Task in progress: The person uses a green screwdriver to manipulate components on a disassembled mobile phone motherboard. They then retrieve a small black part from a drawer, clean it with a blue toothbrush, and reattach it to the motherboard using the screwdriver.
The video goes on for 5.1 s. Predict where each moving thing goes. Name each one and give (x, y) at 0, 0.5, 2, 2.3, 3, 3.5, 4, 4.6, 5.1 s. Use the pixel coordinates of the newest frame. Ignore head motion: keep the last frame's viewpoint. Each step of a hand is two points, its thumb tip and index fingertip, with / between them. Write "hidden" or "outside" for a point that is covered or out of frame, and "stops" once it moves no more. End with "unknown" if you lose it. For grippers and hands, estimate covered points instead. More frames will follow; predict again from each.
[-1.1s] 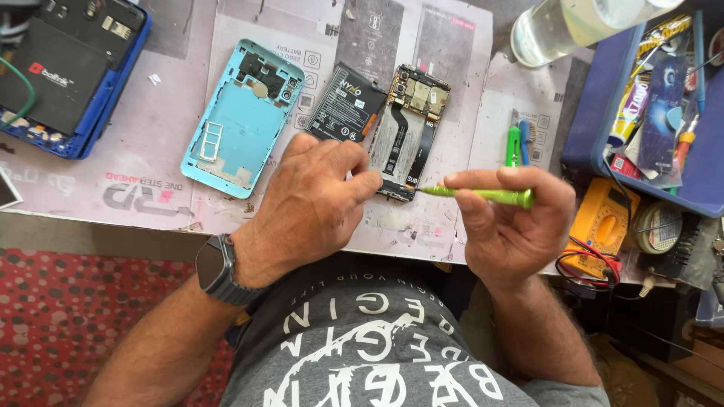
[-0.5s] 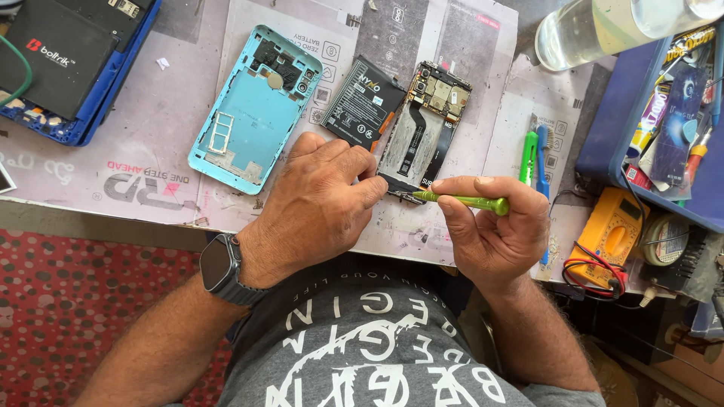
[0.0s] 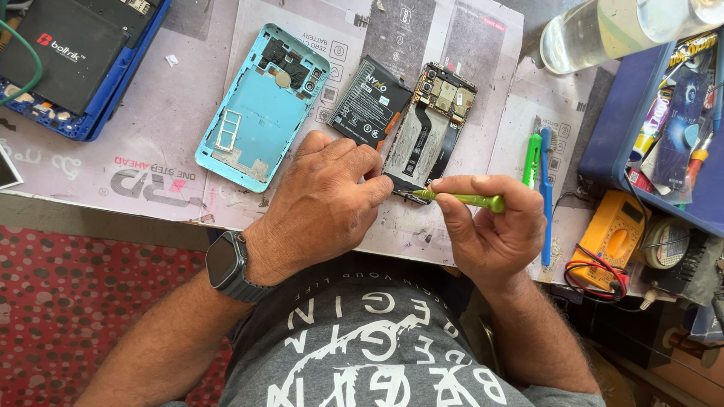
green screwdriver: (456, 198) (417, 208) hidden (424, 198) (411, 190) (430, 197) (428, 194) (443, 185) (520, 146)
light blue phone back cover: (262, 107) (262, 107) (262, 107) (262, 107) (262, 107) (262, 107) (262, 107) (262, 107) (262, 92)
white SIM card tray: (227, 130) (227, 130) (227, 130) (227, 130) (227, 130) (227, 130) (227, 130) (227, 130) (219, 108)
left hand: (380, 196)/(380, 193) (381, 194)/(383, 191) (381, 179)/(388, 178) (383, 180)/(388, 182) (381, 186)/(383, 186) (380, 181)/(382, 188) (379, 181)/(383, 184) (377, 184)/(381, 188) (269, 163)/(175, 77)
right hand: (446, 200)/(481, 178) (403, 222)/(432, 203) (416, 206)/(429, 183) (416, 197)/(436, 169) (420, 198)/(434, 176) (425, 195)/(436, 168) (419, 193)/(431, 167) (433, 186)/(451, 158) (511, 140)/(573, 120)

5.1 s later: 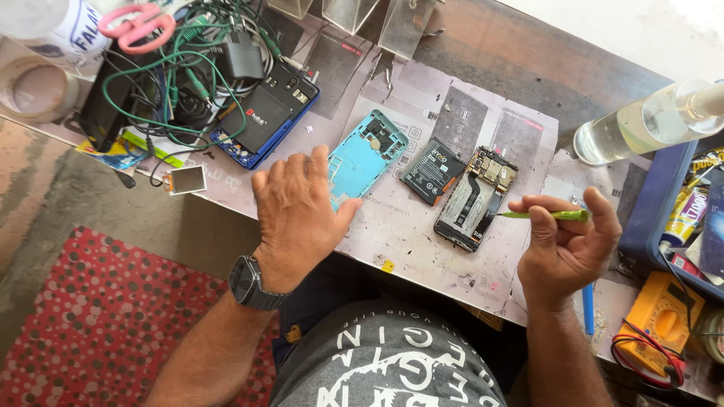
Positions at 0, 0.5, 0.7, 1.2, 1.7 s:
green screwdriver: (545, 215) (531, 217) (526, 218) (531, 215) (550, 215)
light blue phone back cover: (362, 161) (361, 140) (370, 151) (350, 138) (311, 140)
white SIM card tray: (335, 166) (344, 164) (348, 163) (359, 159) (359, 159)
left hand: (356, 206)/(318, 145) (349, 166)/(340, 144) (347, 172)/(349, 152) (323, 156)/(329, 142) (279, 143)/(273, 141)
right hand: (538, 210)/(585, 197) (517, 216)/(559, 196) (512, 216)/(552, 195) (517, 215)/(557, 195) (572, 218)/(587, 211)

